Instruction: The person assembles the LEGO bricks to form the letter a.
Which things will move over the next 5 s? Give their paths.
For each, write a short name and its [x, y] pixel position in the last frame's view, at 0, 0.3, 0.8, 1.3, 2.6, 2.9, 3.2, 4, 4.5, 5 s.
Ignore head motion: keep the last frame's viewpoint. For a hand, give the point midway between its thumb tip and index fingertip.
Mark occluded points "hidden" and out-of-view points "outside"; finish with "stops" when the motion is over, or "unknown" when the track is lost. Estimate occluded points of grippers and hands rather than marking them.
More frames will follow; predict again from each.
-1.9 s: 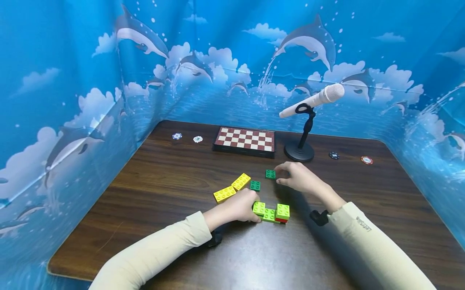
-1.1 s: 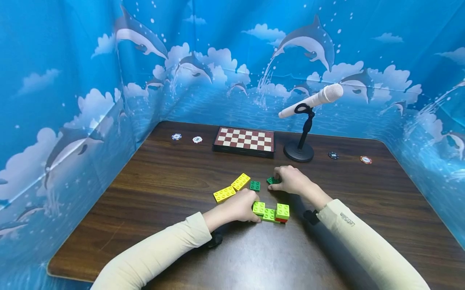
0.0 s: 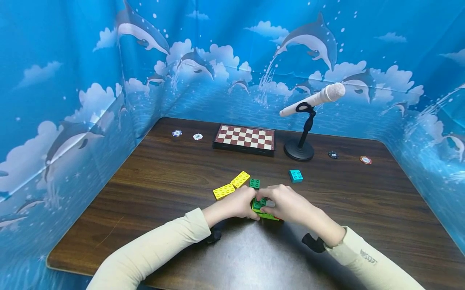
dark green square LEGO brick: [254, 184] [254, 184] [254, 184] [254, 184] [253, 185] [264, 184] [277, 186] [279, 206] [279, 208] [279, 212]
right hand: [254, 208] [254, 209] [253, 207] [252, 210] [248, 187] [259, 185] [272, 189] [275, 209] [275, 211] [276, 215]

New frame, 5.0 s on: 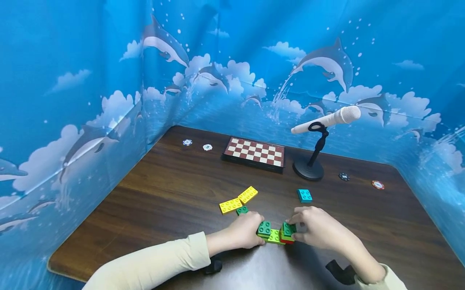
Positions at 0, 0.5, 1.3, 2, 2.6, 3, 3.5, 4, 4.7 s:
dark green square LEGO brick: [242, 210] [242, 210] [243, 211] [267, 200] [272, 220] [270, 220] [269, 220] [265, 217] [263, 216]
right hand: [286, 233] [282, 215] [240, 208] [264, 201] [270, 223] [266, 222] [264, 223] [262, 216] [257, 192]

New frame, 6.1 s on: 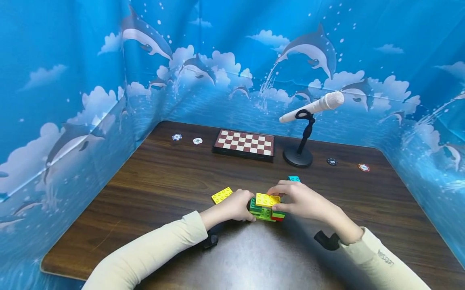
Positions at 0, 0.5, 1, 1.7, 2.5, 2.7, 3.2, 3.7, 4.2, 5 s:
yellow rectangular LEGO plate: [222, 195] [222, 195] [222, 195] [222, 195] [231, 188] [241, 185] [266, 177] [269, 200] stops
right hand: [265, 205] [265, 208] [261, 207] [259, 200] [232, 189] [241, 188] [261, 180] [263, 203] [261, 206] [276, 183]

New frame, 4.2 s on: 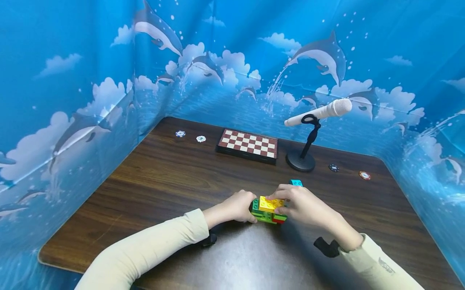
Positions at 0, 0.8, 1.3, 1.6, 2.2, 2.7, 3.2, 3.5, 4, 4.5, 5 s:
lime and red LEGO base assembly: [267, 217] [267, 217] [267, 217] [267, 217] [272, 213] [267, 208] [265, 207] [265, 206] [266, 210] stops
dark green square LEGO brick: [284, 213] [284, 213] [284, 213] [284, 213] [287, 203] [278, 195] [275, 193] [277, 192] [280, 197] stops
dark green square LEGO brick: [256, 205] [256, 205] [256, 205] [256, 205] [263, 196] [256, 193] [254, 193] [256, 191] stops
yellow rectangular LEGO plate: [269, 209] [269, 209] [269, 209] [269, 209] [275, 195] [265, 191] [263, 190] [264, 188] [268, 192] stops
yellow rectangular LEGO plate: [271, 203] [274, 204] [274, 204] [274, 204] [278, 191] [267, 188] [264, 187] [266, 185] [270, 189] stops
turquoise LEGO brick: [296, 183] [296, 183] [300, 187] [302, 193] [309, 201] [307, 204] [306, 205] [303, 204] [289, 217] [286, 216] [284, 215]
left hand: [252, 216] [255, 216] [256, 214] [256, 214] [255, 213] [253, 209] [251, 198] stops
right hand: [266, 208] [281, 185] [293, 188] [297, 194] [303, 202] [300, 203] [298, 204] [297, 204] [282, 219] [276, 210] [273, 207]

